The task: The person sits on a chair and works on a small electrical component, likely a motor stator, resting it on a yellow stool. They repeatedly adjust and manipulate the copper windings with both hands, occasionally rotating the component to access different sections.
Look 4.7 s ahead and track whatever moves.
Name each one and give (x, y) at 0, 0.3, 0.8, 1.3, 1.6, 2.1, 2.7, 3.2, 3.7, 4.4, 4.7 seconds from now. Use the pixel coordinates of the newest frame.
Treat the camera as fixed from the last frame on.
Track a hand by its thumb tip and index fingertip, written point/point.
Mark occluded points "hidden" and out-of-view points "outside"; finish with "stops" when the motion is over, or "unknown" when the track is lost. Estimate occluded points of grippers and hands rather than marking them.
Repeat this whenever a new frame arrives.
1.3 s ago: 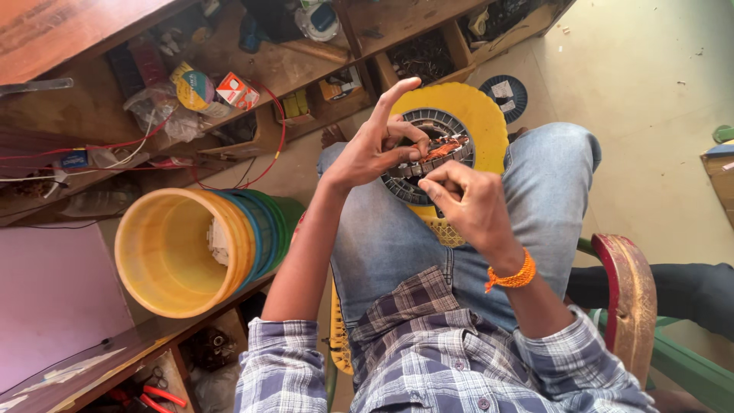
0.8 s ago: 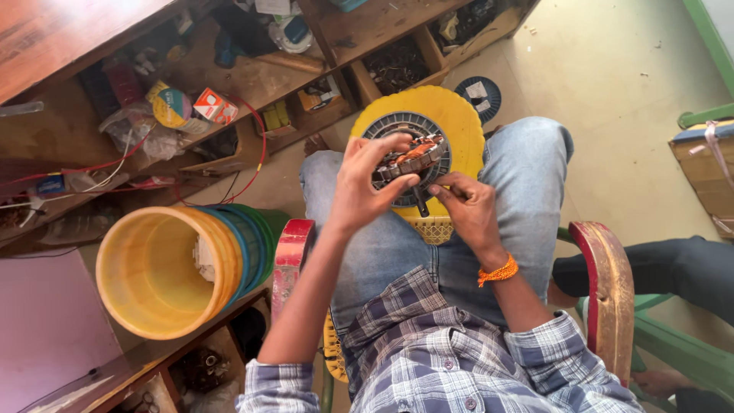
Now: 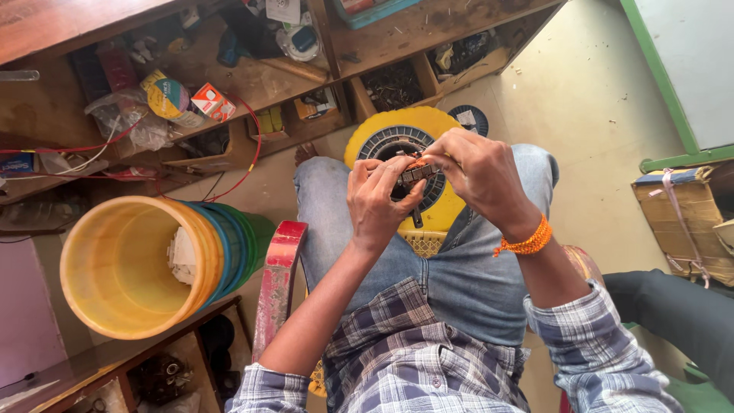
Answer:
motor stator with copper windings: (413, 173) (415, 173) (417, 168) (422, 164) (421, 168) (420, 169) (421, 173) (419, 174) (417, 164) (422, 159) (419, 158)
left hand: (421, 183)/(411, 159) (422, 184)/(411, 160) (423, 179)/(414, 155) (430, 144)/(388, 87) (417, 154)/(401, 86) (402, 171)/(401, 114) (424, 187)/(414, 159) (426, 186)/(415, 155) (425, 176)/(414, 143) (424, 141)/(404, 90) (409, 149)/(397, 82)
right hand: (429, 157)/(436, 152) (423, 145)/(429, 141) (416, 141)/(420, 137) (421, 132)/(428, 127) (439, 148)/(445, 147) (420, 210)/(419, 209) (462, 170)/(463, 166) (432, 156)/(434, 154) (425, 142)/(429, 138) (416, 128)/(428, 124) (432, 163)/(439, 165)

